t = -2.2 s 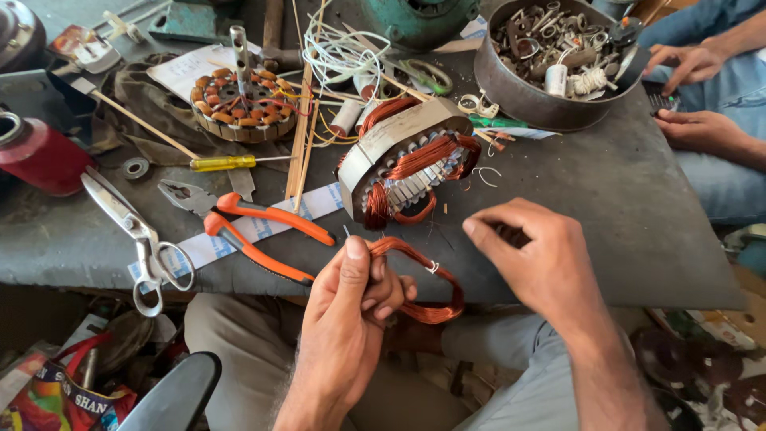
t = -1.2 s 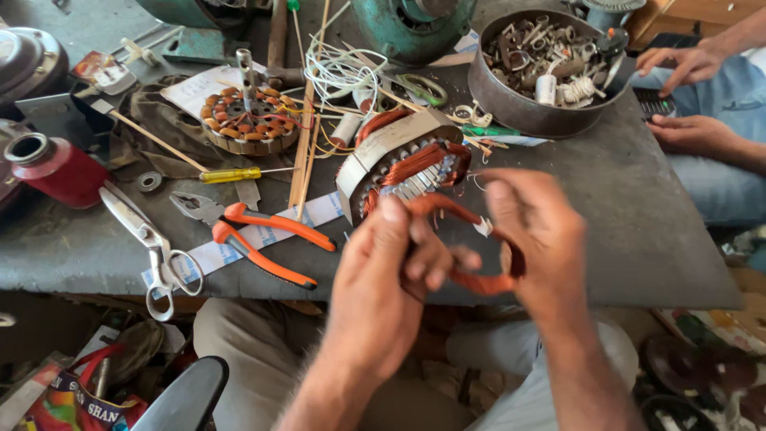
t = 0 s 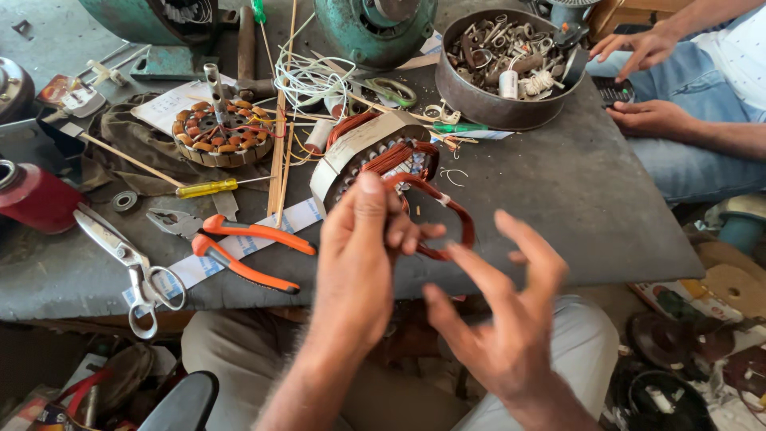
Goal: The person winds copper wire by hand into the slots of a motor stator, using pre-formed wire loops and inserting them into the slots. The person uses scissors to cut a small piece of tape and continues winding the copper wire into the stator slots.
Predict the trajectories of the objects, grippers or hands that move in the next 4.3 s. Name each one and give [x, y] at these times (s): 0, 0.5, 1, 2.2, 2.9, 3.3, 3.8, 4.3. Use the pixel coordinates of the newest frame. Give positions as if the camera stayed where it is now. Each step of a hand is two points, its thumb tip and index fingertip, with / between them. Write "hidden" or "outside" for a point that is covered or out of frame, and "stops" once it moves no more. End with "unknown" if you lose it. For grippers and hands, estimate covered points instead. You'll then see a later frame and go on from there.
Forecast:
copper wire coil loop: [429, 217] [434, 240] [449, 237] [422, 235] [410, 208] [407, 212] [403, 209] [401, 213]
motor stator with copper windings: [373, 164] [373, 164] [373, 164] [373, 164] [373, 164] [374, 196] stops
left hand: [363, 180]/[396, 212] [376, 200]/[407, 231] [422, 286]/[435, 223] [386, 273]/[373, 255] [317, 106]/[311, 84] [333, 189]/[344, 181] [336, 197]/[351, 192] [332, 195]/[356, 192]
right hand: [439, 295]/[468, 261] [420, 279]/[431, 251] [443, 279]/[447, 261] [431, 254]/[438, 244] [401, 244]/[409, 234] [382, 224]/[388, 217] [369, 216]/[385, 216] [369, 220]/[386, 222]

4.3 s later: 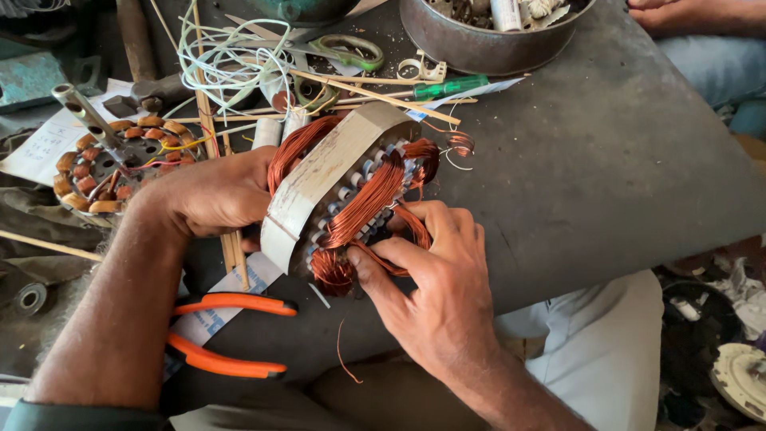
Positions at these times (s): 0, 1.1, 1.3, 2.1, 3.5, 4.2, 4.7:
copper wire coil loop: [393, 238] [380, 237] [383, 238] [375, 231] [378, 244] stops
left hand: [295, 224]/[325, 208] [309, 219]/[334, 129] [306, 229]/[338, 155] [290, 211]/[329, 179] [313, 221]/[337, 184] [311, 231]/[340, 184] [302, 221]/[333, 183]
right hand: [353, 261]/[375, 254] [359, 278]/[373, 237] [357, 271]/[376, 258] [354, 268]/[370, 244] [354, 273]/[373, 265] [354, 282]/[360, 233] [358, 272]/[373, 264]

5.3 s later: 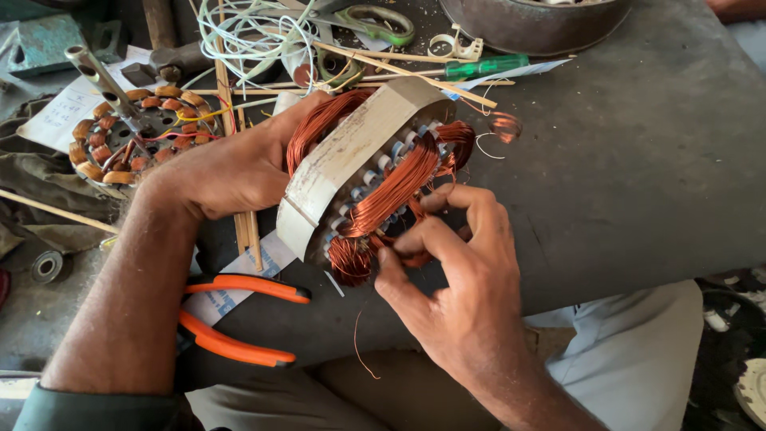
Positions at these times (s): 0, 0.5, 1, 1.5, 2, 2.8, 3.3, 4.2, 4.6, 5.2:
copper wire coil loop: [402, 232] [406, 226] [400, 221] [401, 219] [406, 223] [406, 231] [396, 225] [387, 220] [387, 220] hidden
motor stator with copper windings: [371, 175] [365, 172] [362, 175] [366, 170] [372, 171] [375, 170] [364, 174] [377, 150] stops
large silver scissors: hidden hidden hidden hidden hidden hidden hidden outside outside [208, 377]
left hand: [323, 197]/[354, 110] [306, 211]/[341, 189] [297, 205]/[332, 191] [309, 200]/[337, 185] [300, 210]/[330, 200] [314, 207]/[337, 193] [299, 207]/[318, 197] outside [78, 430]/[86, 417] [191, 398]/[199, 386]
right hand: [381, 261]/[403, 254] [369, 250]/[385, 229] [371, 251]/[395, 244] [372, 258]/[386, 238] [376, 256]/[390, 231] [379, 256]/[391, 235] [377, 268]/[388, 250] [394, 258]/[415, 237] [406, 296]/[422, 266] outside

